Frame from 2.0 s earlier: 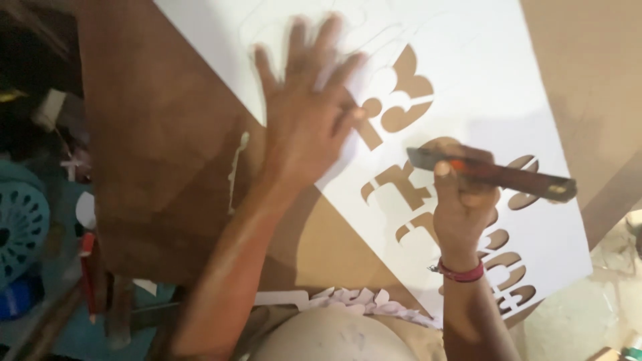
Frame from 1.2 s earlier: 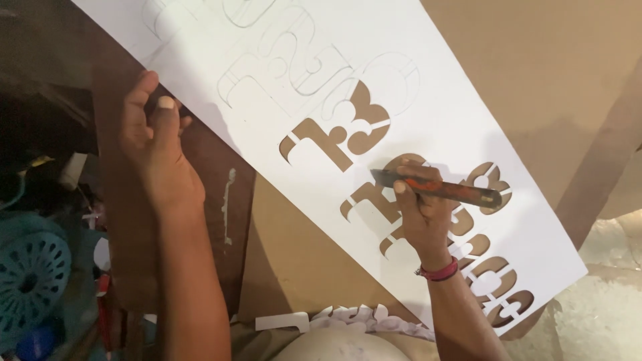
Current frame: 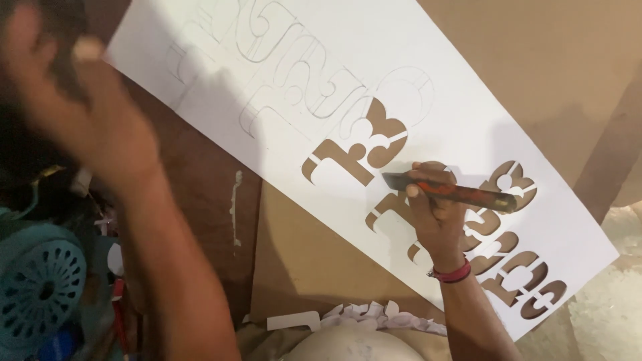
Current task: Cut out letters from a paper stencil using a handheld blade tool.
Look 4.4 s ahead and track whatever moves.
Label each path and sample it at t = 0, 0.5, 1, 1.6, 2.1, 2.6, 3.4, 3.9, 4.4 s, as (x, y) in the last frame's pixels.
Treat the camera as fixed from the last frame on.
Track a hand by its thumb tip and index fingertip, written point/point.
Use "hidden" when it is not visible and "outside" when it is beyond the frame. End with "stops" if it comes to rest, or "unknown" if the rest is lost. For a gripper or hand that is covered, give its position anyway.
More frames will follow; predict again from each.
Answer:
white paper stencil sheet: (386, 160) (379, 165) (382, 175) (379, 84) (405, 72) (413, 86) (418, 100) (421, 109) (421, 100)
black and orange blade tool: (449, 192) (440, 195) (442, 194) (485, 221) (480, 206) (447, 135) (450, 124) (447, 124) (440, 121)
left hand: (106, 49)/(55, 16) (379, 40)/outside (360, 65)/(355, 47) (222, 21)/(198, 33) (250, 74)/(234, 93) (272, 79)/(260, 75) unknown
right hand: (410, 186)/(415, 175) (404, 190)/(406, 177) (407, 194)/(408, 181) (439, 214)/(442, 200) (429, 199)/(432, 186) (401, 133)/(400, 118) (401, 127)/(403, 117) (398, 128)/(402, 122) (391, 125)/(387, 118)

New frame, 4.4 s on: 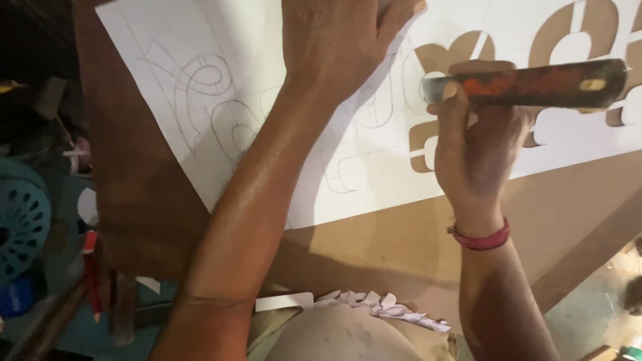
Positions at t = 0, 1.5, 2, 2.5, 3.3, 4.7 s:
white paper stencil sheet: (494, 60) hidden hidden (498, 65) (492, 74) (471, 67)
black and orange blade tool: (520, 86) (511, 94) (513, 108) (526, 105) (522, 125) (501, 70)
right hand: (455, 85)/(450, 76) (456, 103)/(446, 92) (464, 115)/(461, 101) (461, 113)/(452, 103) (457, 124)/(446, 123) (431, 69)/(446, 55)

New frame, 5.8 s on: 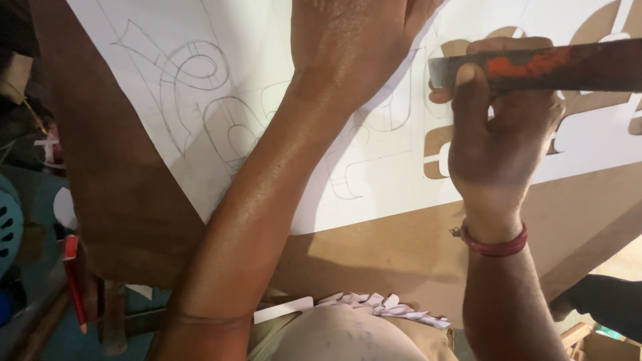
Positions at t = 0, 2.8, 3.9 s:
white paper stencil sheet: (514, 58) hidden (516, 77)
black and orange blade tool: (547, 68) (540, 116) (570, 137)
right hand: (472, 74)/(466, 70) (460, 108)/(461, 94) (523, 133)/(532, 112)

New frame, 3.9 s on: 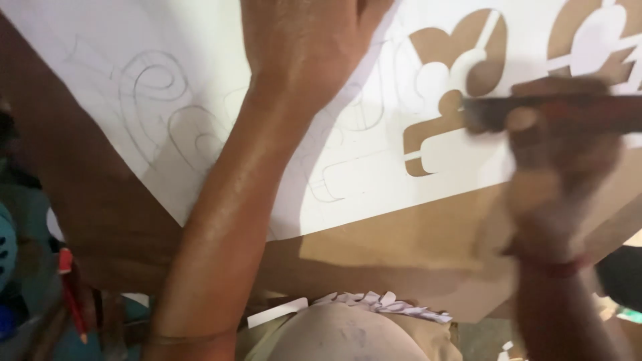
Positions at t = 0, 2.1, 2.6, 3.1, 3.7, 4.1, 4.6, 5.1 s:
white paper stencil sheet: (510, 48) (532, 73) (517, 56) (516, 49) (514, 40) (499, 33) (508, 30) (510, 31)
black and orange blade tool: (567, 114) (568, 150) (554, 139) (539, 127) (539, 136) (522, 123) (518, 130) (511, 129)
small white paper cutout: hidden hidden hidden hidden (418, 61) (418, 61) (428, 47) (440, 44)
left hand: outside/(351, 7) (390, 3)/(358, 11) outside unknown
right hand: (514, 112)/(525, 87) (499, 123)/(502, 111) (478, 126)/(481, 119) (471, 116)/(482, 102) (469, 120)/(478, 98) (457, 113)/(462, 90) stops

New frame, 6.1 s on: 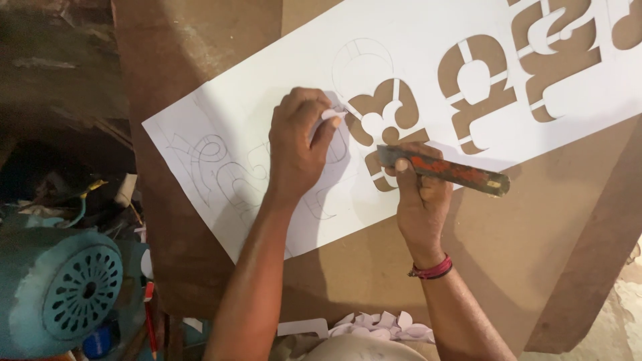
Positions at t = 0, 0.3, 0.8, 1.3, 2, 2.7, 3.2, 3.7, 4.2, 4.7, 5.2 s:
white paper stencil sheet: (419, 108) (419, 108) (425, 104) (413, 109) (406, 112) (410, 113) (410, 112) (405, 118) (416, 112) (422, 113) (423, 109)
black and orange blade tool: (442, 169) (445, 172) (450, 172) (423, 141) (401, 130) (387, 140) (469, 160) (482, 181) (460, 176) (450, 169) (448, 165)
small white paper cutout: (333, 113) (360, 187) hidden hidden hidden hidden hidden hidden hidden hidden hidden
left hand: (337, 119)/(329, 113) (360, 188)/(360, 170) (313, 116)/(281, 57) (314, 138)/(271, 82) (310, 140)/(268, 85) (314, 140)/(270, 84) (310, 141)/(268, 86) (282, 111)/(264, 73) (303, 111)/(280, 63) (312, 111)/(287, 65) (312, 109)/(289, 61)
right hand: (400, 160)/(400, 149) (403, 163)/(404, 151) (409, 163)/(409, 150) (378, 141)/(379, 133) (360, 136)/(362, 127) (359, 151)/(355, 146) (419, 151)/(422, 147) (439, 169)/(444, 161) (415, 167)/(418, 156) (404, 163)/(403, 156) (404, 161)/(406, 148)

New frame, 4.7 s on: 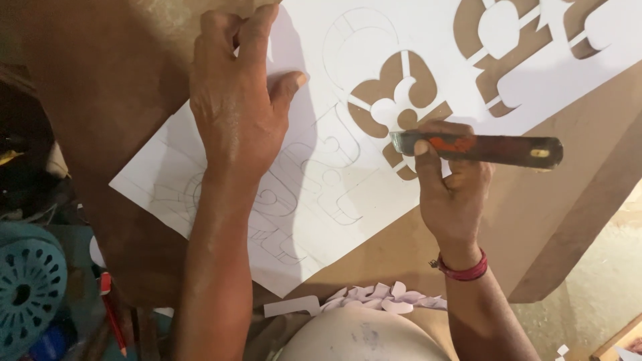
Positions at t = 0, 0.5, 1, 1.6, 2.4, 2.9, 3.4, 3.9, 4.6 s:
white paper stencil sheet: (438, 78) (440, 72) (440, 69) (420, 104) (423, 151) (407, 143) (399, 137) (397, 133) (412, 139)
black and orange blade tool: (476, 147) (476, 142) (460, 159) (454, 183) (461, 135) (448, 72) (437, 65) (427, 49) (451, 39)
left hand: (301, 77)/(271, 11) (302, 75)/(274, 6) (297, 69)/outside (283, 65)/(259, 13) (319, 64)/(324, 40) (348, 125)/(312, 57) (344, 121)/(311, 52) (345, 117)/(307, 47) (348, 120)/(312, 50)
right hand: (419, 140)/(418, 133) (420, 138)/(423, 123) (411, 146)/(410, 137) (406, 183)/(403, 169) (413, 129)/(412, 111) (389, 75)/(386, 64) (377, 68)/(376, 57) (371, 66)/(369, 69) (393, 55)/(387, 50)

